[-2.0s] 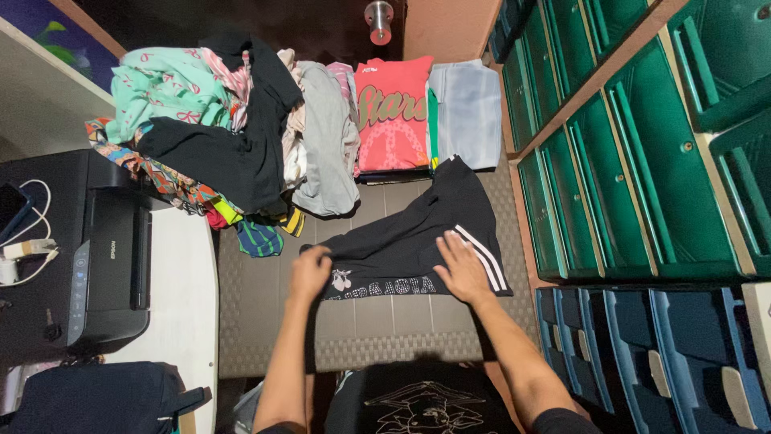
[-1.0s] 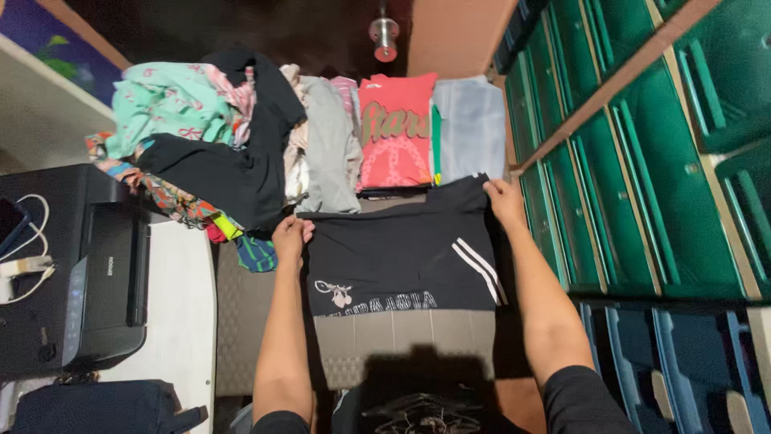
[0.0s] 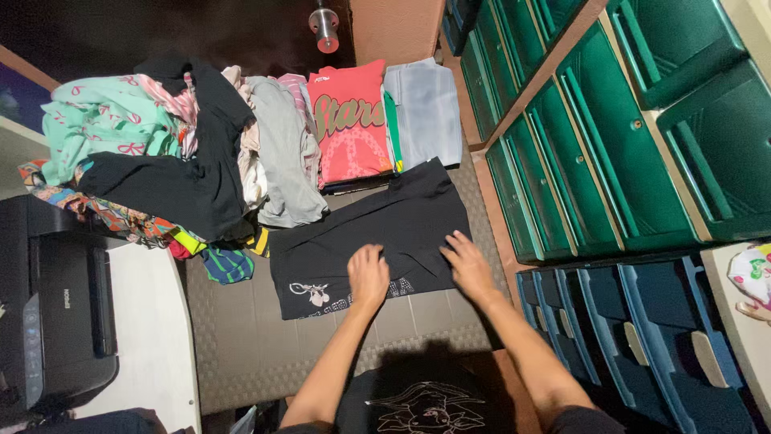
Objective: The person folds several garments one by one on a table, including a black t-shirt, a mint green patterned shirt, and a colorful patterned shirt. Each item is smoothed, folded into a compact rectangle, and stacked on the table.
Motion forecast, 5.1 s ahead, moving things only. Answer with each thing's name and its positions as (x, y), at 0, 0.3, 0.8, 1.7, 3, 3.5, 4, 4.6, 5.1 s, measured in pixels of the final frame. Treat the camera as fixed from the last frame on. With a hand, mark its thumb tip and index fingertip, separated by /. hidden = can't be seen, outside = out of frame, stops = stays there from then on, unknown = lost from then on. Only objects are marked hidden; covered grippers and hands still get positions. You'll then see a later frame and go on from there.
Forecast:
black t-shirt with white stripes: (371, 247) (376, 250) (370, 237) (377, 264) (374, 271) (375, 271) (380, 264) (379, 270) (374, 265)
left hand: (383, 261)/(378, 246) (336, 296)/(322, 269) (279, 236)/(259, 235) (260, 259)/(264, 256) (273, 256)/(265, 249) (275, 248)/(260, 243) (279, 248)/(259, 237) (315, 255)/(307, 247) (437, 271)/(434, 246)
right hand: (452, 262)/(443, 250) (427, 278)/(430, 249) (444, 175)/(453, 162) (467, 230)/(462, 222) (460, 262)/(465, 260) (451, 213)/(464, 215) (452, 223)/(468, 219) (462, 247)/(476, 233) (461, 253)/(478, 236)

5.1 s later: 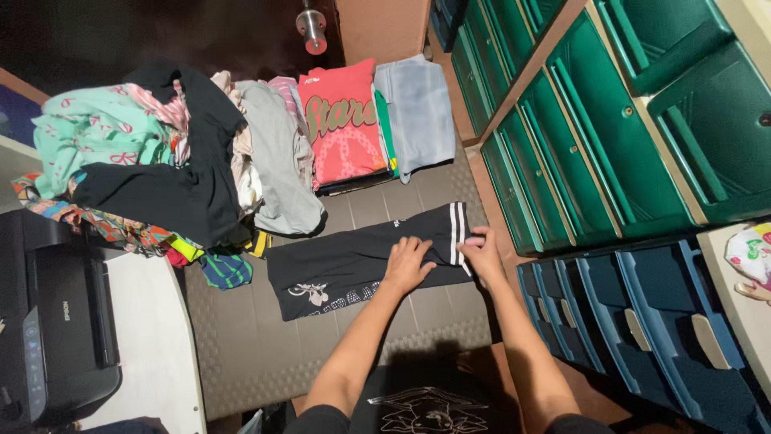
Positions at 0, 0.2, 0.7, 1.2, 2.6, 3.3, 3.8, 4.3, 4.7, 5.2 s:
black t-shirt with white stripes: (371, 262) (370, 260) (372, 260) (379, 261) (368, 267) (409, 246) (429, 249) (430, 245) (429, 248) (430, 251)
left hand: (434, 265)/(430, 240) (441, 254)/(438, 225) (424, 237)/(427, 227) (387, 256)/(370, 234) (293, 292)/(275, 297) (447, 262)/(438, 235) (424, 256)/(412, 229) (416, 256)/(404, 232) (408, 257)/(390, 235) (404, 267)/(377, 261)
right hand: (458, 246)/(475, 229) (453, 228)/(464, 212) (448, 231)/(452, 225) (425, 240)/(430, 217) (337, 264)/(344, 241) (464, 230)/(438, 228) (466, 247)/(478, 228) (442, 243)/(446, 219) (472, 239)/(484, 239) (485, 247)/(499, 244)

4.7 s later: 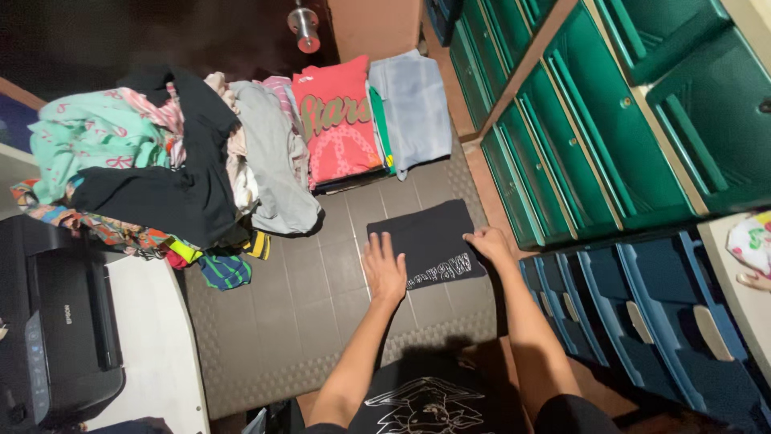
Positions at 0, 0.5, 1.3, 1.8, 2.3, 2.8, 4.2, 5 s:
black t-shirt with white stripes: (424, 246) (425, 250) (438, 240) (390, 235) (334, 118) (318, 99) (313, 123) (313, 123)
mint green bow-patterned shorts: (96, 133) (96, 133) (96, 133) (96, 133) (96, 133) (96, 133) (103, 131) (105, 118)
left hand: (403, 255)/(384, 234) (399, 265)/(372, 260) (426, 268)/(437, 245) (365, 246)/(356, 235) (309, 129)/(290, 106) (301, 123)/(276, 104) (123, 146)/(59, 128) outside
right hand: (468, 237)/(479, 237) (480, 244)/(493, 241) (454, 230)/(430, 226) (419, 221)/(392, 209) (361, 114)/(357, 104) (355, 104)/(364, 85) (267, 222)/(244, 194) (247, 210)/(250, 194)

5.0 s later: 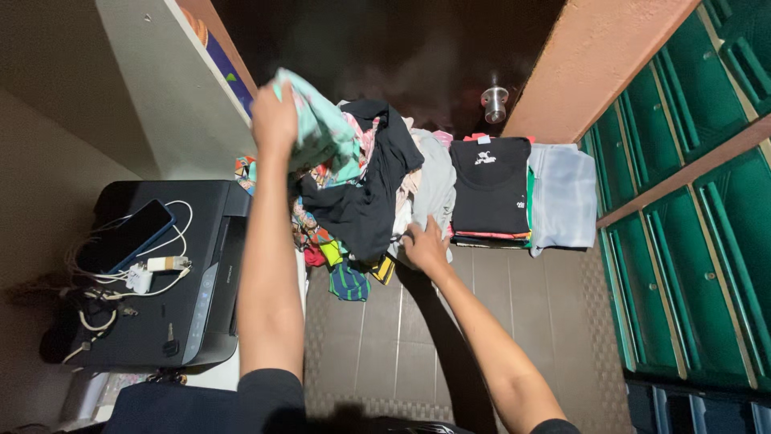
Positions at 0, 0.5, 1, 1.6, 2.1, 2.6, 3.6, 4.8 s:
mint green bow-patterned shorts: (316, 127) (395, 154) (456, 306) (473, 316) (479, 320) (463, 343) (558, 239) (538, 303)
left hand: (288, 83)/(287, 90) (357, 109)/(375, 121) (421, 287)/(416, 286) (487, 321)/(466, 282) (471, 309)/(481, 304) (469, 295)/(467, 305) (523, 230)/(485, 215) (589, 255)/(594, 242)
right hand: (405, 242)/(410, 228) (454, 224)/(470, 189) (502, 282)/(500, 274) (509, 302)/(508, 289) (532, 320)/(520, 313) (514, 388)/(530, 382) (746, 325)/(748, 307) (697, 267)/(697, 251)

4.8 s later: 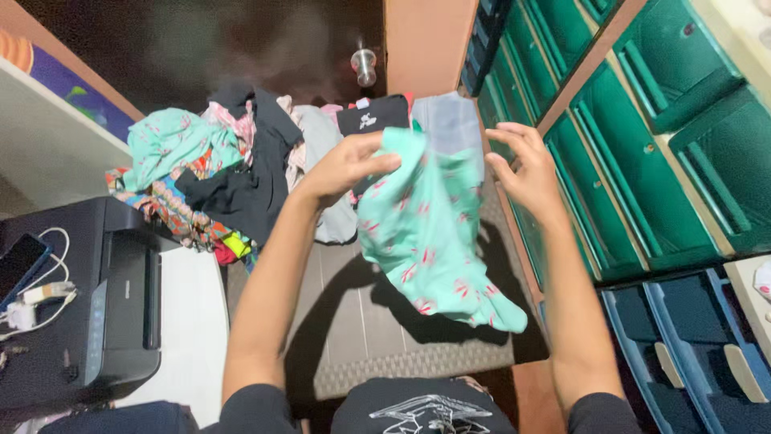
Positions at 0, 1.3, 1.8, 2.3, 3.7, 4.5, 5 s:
mint green bow-patterned shorts: (430, 235) (379, 244) (423, 217) (438, 197) (410, 284) (418, 278) (417, 232)
left hand: (396, 166)/(408, 155) (374, 175)/(395, 181) (352, 219)/(336, 215) (348, 141)/(339, 133) (359, 290)/(353, 293) (346, 264)/(350, 259) (354, 198)/(356, 179)
right hand: (492, 156)/(490, 142) (403, 209)/(419, 176) (516, 181)/(484, 169) (536, 173)/(546, 166) (452, 254)/(466, 258) (490, 235)/(489, 236) (499, 184)/(504, 177)

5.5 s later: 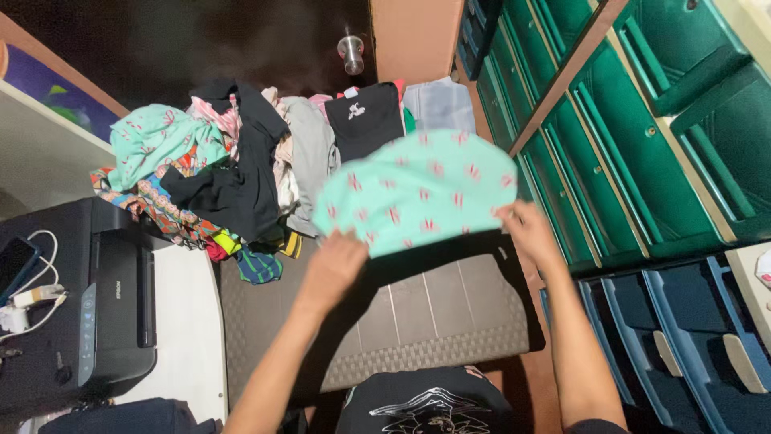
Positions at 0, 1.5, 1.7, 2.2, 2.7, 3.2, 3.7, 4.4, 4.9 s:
mint green bow-patterned shorts: (417, 190) (433, 250) (433, 248) (444, 258) (446, 252) (445, 253) (444, 252) (439, 252) (459, 251)
left hand: (357, 259)/(362, 246) (364, 297)/(379, 272) (365, 289)/(378, 274) (400, 257)/(398, 243) (405, 224)/(398, 223) (429, 252)/(436, 226) (422, 250)/(426, 224) (461, 294)/(472, 258) (434, 209)/(459, 215)
right hand: (500, 215)/(502, 218) (402, 311)/(391, 299) (410, 308)/(405, 298) (462, 285)/(453, 284) (483, 260)/(483, 260) (436, 261)/(444, 238) (452, 260)/(464, 235) (479, 269)/(478, 270) (486, 262)/(484, 247)

